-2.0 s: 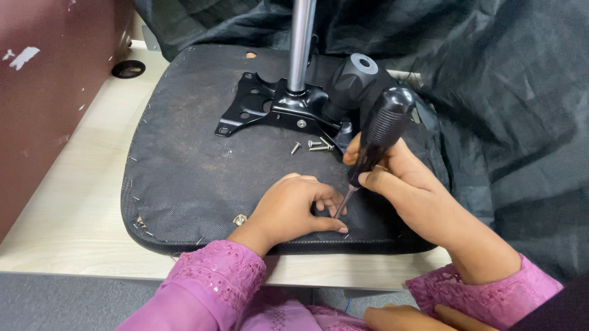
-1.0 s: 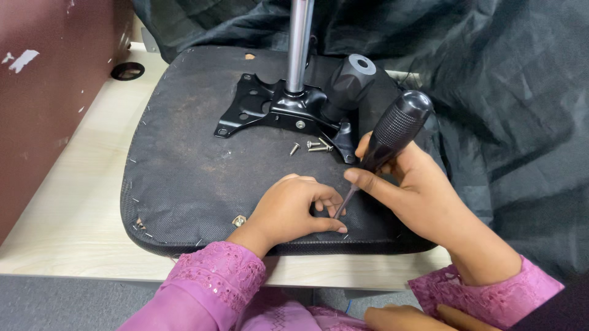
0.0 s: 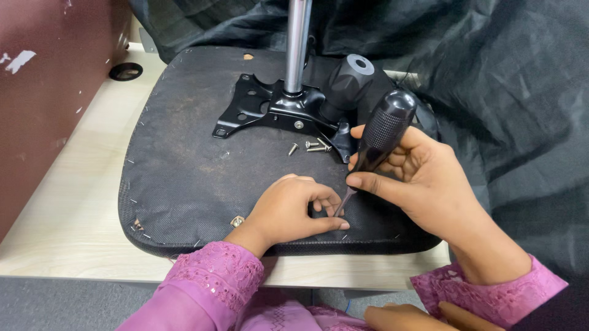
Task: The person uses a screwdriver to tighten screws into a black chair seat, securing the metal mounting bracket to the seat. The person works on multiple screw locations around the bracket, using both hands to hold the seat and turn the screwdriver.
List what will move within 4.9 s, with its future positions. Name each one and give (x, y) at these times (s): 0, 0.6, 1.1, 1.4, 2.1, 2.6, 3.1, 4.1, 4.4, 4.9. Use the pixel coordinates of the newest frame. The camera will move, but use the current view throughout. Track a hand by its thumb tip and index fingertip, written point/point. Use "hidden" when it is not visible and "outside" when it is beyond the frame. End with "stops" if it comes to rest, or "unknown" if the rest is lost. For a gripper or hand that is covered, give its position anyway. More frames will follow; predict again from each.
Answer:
black-handled screwdriver: (378, 143) (384, 142) (381, 140) (371, 144) (388, 141) (382, 133) (400, 144) (379, 135) (377, 139) (388, 144)
left hand: (347, 229)/(335, 215) (344, 231)/(333, 214) (347, 229)/(324, 215) (345, 229)/(322, 216) (325, 233)/(330, 216) (330, 232)/(327, 218) (332, 229)/(325, 216) (335, 225)/(324, 217) (336, 229)/(324, 217) (336, 230)/(325, 219)
right hand: (358, 178)/(355, 131) (349, 177)/(357, 150) (360, 176)/(353, 140) (343, 177)/(340, 152) (359, 167)/(362, 141) (366, 167)/(365, 117) (363, 174)/(374, 123) (361, 168)/(366, 118) (352, 176)/(356, 131) (356, 170)/(364, 141)

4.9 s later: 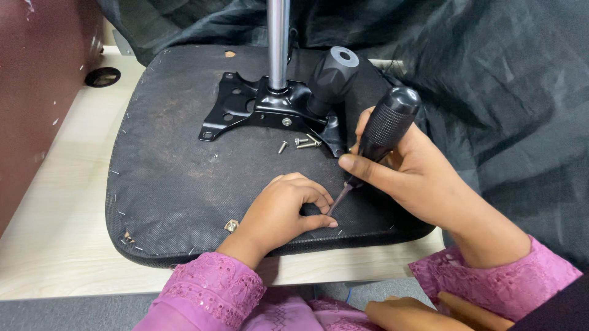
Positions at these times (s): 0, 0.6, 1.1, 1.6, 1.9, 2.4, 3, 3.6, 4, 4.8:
black-handled screwdriver: (379, 137) (369, 131) (380, 136) (374, 140) (382, 141) (358, 139) (359, 137) (359, 138) (350, 138) (347, 140)
right hand: (349, 165)/(355, 135) (361, 160)/(350, 120) (354, 169)/(355, 132) (345, 182)/(347, 137) (356, 181)/(342, 130) (343, 183)/(342, 139) (343, 177)/(346, 137) (341, 177)/(342, 140) (348, 179)/(328, 141) (344, 181)/(334, 140)

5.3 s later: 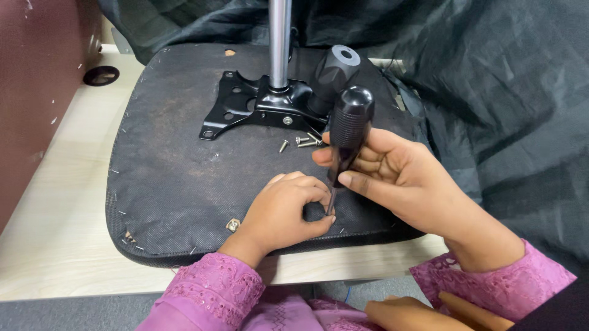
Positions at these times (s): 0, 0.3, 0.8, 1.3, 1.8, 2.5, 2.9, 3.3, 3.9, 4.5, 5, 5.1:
black-handled screwdriver: (348, 136) (364, 130) (369, 129) (365, 132) (346, 133) (368, 129) (370, 130) (359, 127) (361, 134) (350, 140) (356, 120) (368, 119)
right hand: (348, 179)/(331, 139) (340, 177)/(336, 135) (341, 172)/(343, 132) (343, 173)/(339, 133) (344, 175)/(330, 137) (341, 175)/(338, 130) (346, 173)/(341, 135) (356, 171)/(339, 126) (345, 177)/(337, 127) (334, 185)/(326, 143) (336, 168)/(335, 128) (340, 162)/(338, 125)

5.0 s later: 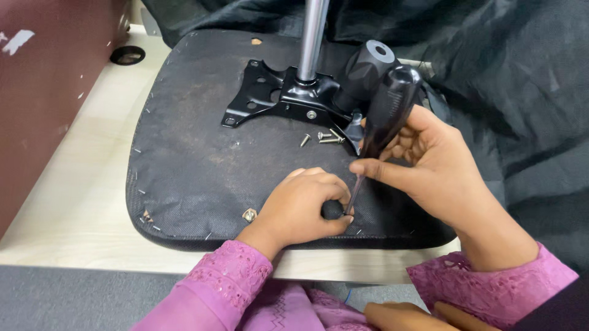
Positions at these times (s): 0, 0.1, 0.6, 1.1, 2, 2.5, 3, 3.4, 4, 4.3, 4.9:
black-handled screwdriver: (385, 120) (397, 119) (391, 121) (399, 123) (392, 126) (381, 130) (378, 122) (406, 128) (394, 127) (399, 126) (381, 130)
right hand: (359, 167)/(361, 126) (363, 162)/(364, 123) (365, 164)/(369, 121) (366, 169)/(363, 120) (365, 173)/(362, 124) (366, 176)/(358, 131) (369, 172)/(362, 135) (379, 170)/(371, 123) (374, 167)/(369, 126) (365, 168)/(378, 125) (376, 172)/(364, 121)

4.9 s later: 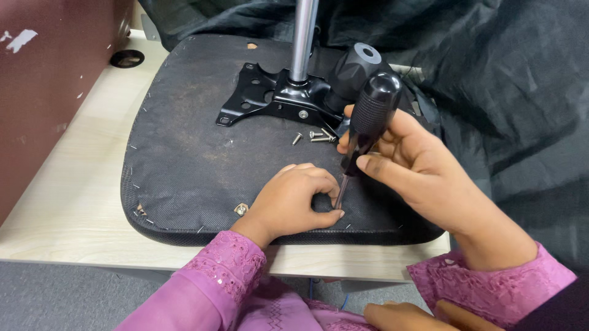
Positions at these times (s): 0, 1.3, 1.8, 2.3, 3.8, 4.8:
black-handled screwdriver: (367, 123) (381, 117) (378, 119) (384, 114) (392, 124) (377, 116)
right hand: (363, 163)/(352, 115) (356, 156)/(363, 115) (365, 154)/(361, 110) (372, 150)/(372, 101) (354, 158)/(359, 101) (360, 158)/(361, 110)

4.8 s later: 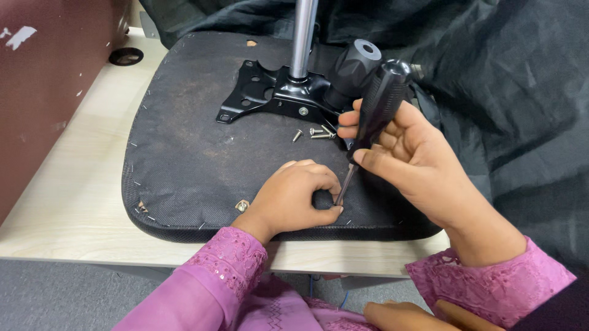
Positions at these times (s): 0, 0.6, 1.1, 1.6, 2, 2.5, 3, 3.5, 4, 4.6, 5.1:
black-handled screwdriver: (376, 112) (394, 121) (383, 113) (383, 111) (397, 118) (394, 114) (403, 117) (392, 109) (382, 108) (377, 112) (359, 114)
right hand: (359, 154)/(360, 107) (369, 158)/(360, 104) (364, 157)/(357, 107) (368, 153)/(361, 105) (358, 155)/(364, 105) (361, 149)/(364, 105) (367, 148)/(372, 96) (369, 146)/(367, 101) (368, 147)/(358, 103) (365, 153)/(359, 111) (363, 157)/(352, 117)

